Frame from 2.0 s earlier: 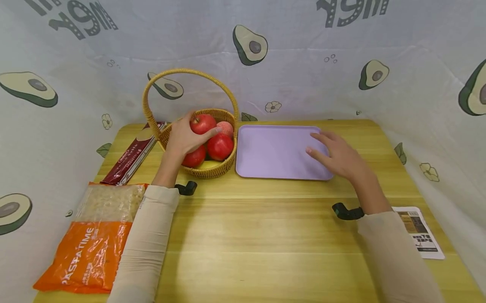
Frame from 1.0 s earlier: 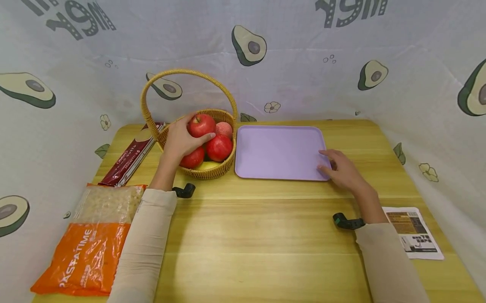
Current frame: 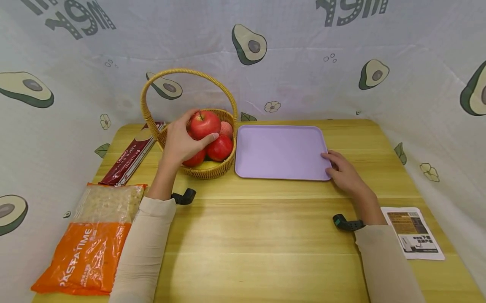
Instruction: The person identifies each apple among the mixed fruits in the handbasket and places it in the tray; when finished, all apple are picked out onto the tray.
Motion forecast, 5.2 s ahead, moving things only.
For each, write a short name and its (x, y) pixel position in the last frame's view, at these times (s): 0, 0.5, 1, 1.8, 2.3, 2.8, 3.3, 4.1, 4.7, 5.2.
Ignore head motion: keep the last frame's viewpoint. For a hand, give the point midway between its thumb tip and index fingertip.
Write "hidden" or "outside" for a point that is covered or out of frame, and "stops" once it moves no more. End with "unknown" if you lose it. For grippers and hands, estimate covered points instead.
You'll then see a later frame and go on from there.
red apple: (204, 125) (223, 134) (261, 140) (260, 132) stops
left hand: (216, 121) (235, 130) (271, 137) (269, 129) (269, 128) (274, 135) (255, 137) (209, 140) (204, 143) (203, 146)

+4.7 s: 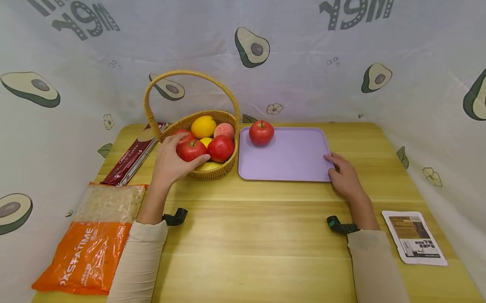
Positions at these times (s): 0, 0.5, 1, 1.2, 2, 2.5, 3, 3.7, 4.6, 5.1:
red apple: (192, 152) (192, 151) (194, 152) (193, 152) (193, 149) (196, 144) (213, 141) (277, 141) (303, 132) (299, 134)
left hand: (206, 145) (205, 147) (205, 148) (205, 148) (206, 144) (209, 138) (227, 135) (291, 137) (315, 129) (308, 131)

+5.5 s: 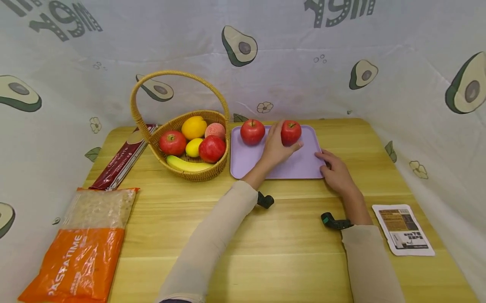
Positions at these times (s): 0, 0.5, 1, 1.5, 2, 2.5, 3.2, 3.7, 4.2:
left hand: (302, 130) (296, 139) (255, 139) (209, 131) (190, 133) (187, 133) (185, 136) (184, 140) (184, 140)

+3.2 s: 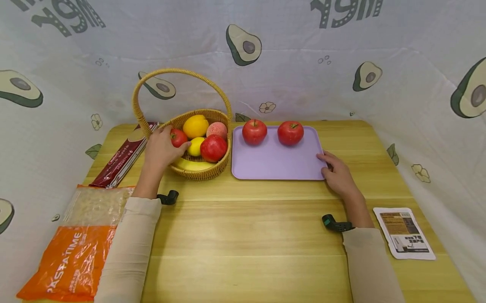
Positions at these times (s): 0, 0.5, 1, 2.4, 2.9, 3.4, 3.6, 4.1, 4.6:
red apple: (176, 139) (177, 140) (177, 139) (188, 134) (218, 142) (255, 149) (263, 148) (260, 152) (256, 153)
left hand: (187, 135) (186, 138) (185, 139) (199, 128) (231, 139) (266, 147) (275, 146) (271, 150) (267, 151)

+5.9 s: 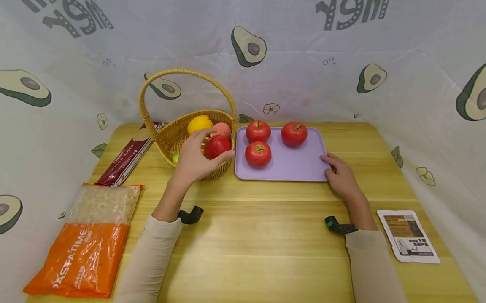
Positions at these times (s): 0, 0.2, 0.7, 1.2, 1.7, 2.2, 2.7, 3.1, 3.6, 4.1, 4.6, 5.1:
dark red apple: (218, 148) (218, 148) (218, 148) (218, 149) (219, 148) (218, 148) (218, 146) (217, 144) (218, 143) (240, 142) (280, 149) (300, 154)
left hand: (233, 141) (224, 136) (221, 136) (224, 136) (227, 136) (228, 138) (229, 142) (229, 142) (230, 140) (252, 140) (292, 147) (310, 152)

